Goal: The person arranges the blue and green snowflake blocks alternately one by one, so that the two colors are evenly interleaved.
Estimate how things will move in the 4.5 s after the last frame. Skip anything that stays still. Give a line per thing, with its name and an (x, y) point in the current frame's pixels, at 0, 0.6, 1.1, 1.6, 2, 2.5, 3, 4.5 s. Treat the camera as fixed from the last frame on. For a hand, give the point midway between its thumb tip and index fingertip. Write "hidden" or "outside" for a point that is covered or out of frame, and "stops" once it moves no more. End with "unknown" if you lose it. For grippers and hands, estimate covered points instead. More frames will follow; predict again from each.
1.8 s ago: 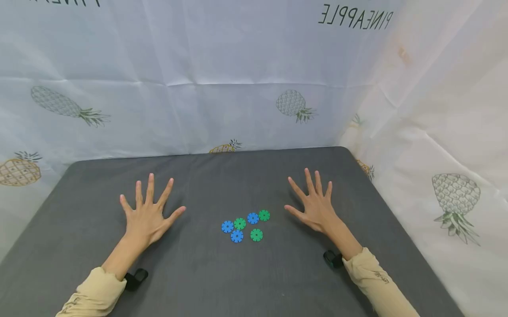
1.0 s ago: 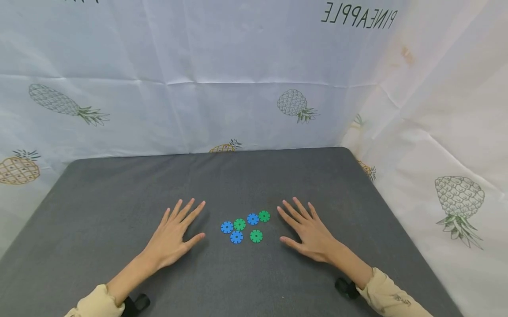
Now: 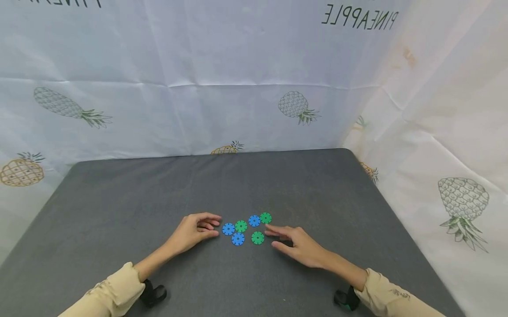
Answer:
blue snowflake block: (229, 229) (229, 229) (229, 229) (228, 229) (227, 230) (220, 228) (218, 231) (218, 222)
right hand: (268, 238) (264, 241) (260, 241) stops

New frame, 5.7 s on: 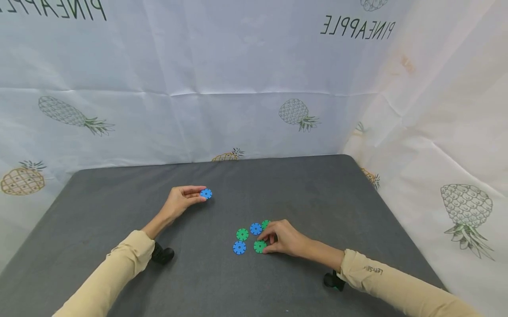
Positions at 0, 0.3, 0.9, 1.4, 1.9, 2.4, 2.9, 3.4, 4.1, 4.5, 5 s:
green snowflake block: (260, 247) (260, 247) (259, 247) (260, 247) (259, 247) (259, 247) (262, 241) (266, 236) (264, 214) (261, 204) (254, 194)
right hand: (259, 250) (259, 251) (259, 251) (259, 251) (259, 251) (259, 252) (262, 246) (269, 242) (269, 219) (266, 208) (257, 197)

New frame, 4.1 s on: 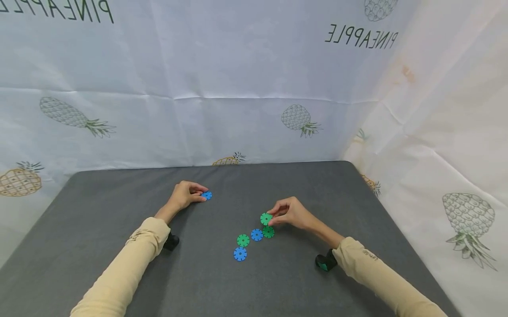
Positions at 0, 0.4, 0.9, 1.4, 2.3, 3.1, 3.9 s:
green snowflake block: (266, 219) (263, 209) (256, 199) (248, 193) (229, 190) (220, 192) (219, 192)
right hand: (271, 224) (268, 214) (258, 202) (250, 195) (230, 193) (219, 194) (220, 193)

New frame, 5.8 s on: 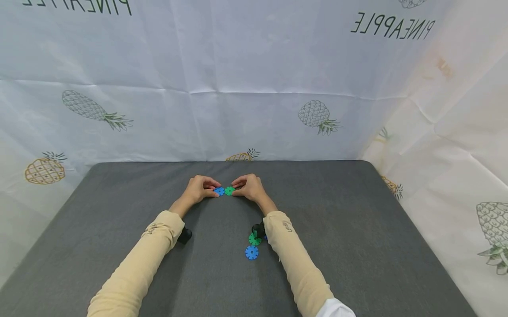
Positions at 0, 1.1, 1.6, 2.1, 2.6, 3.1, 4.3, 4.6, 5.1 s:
right hand: (230, 191) (265, 194) (277, 211) (282, 226) (285, 233) (278, 234) (255, 253) (254, 255) (254, 259)

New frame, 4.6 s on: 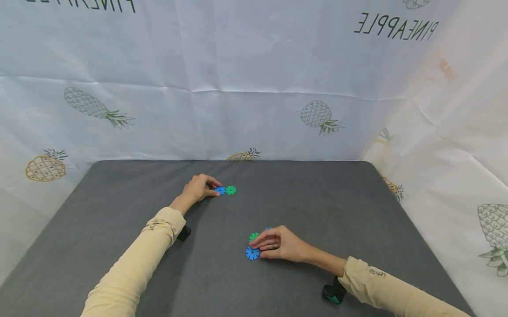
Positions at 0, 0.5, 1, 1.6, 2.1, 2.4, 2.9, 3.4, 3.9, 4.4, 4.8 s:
blue snowflake block: (252, 254) (253, 259) (253, 260) (254, 264) (256, 258) (260, 246) (267, 226) (267, 210) (264, 195) (255, 189) (253, 187)
right hand: (255, 254) (255, 258) (251, 266) (252, 270) (255, 261) (260, 248) (267, 227) (267, 211) (265, 196) (256, 189) (253, 186)

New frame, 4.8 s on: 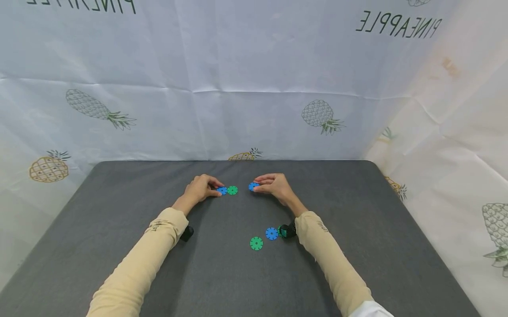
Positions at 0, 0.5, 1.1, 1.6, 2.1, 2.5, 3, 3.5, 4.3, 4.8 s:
blue snowflake block: (254, 187) (248, 187) (245, 189) stops
right hand: (254, 186) (248, 186) (243, 189) (242, 189) (242, 190) (243, 191) (246, 191) (246, 191) (245, 190) (250, 186)

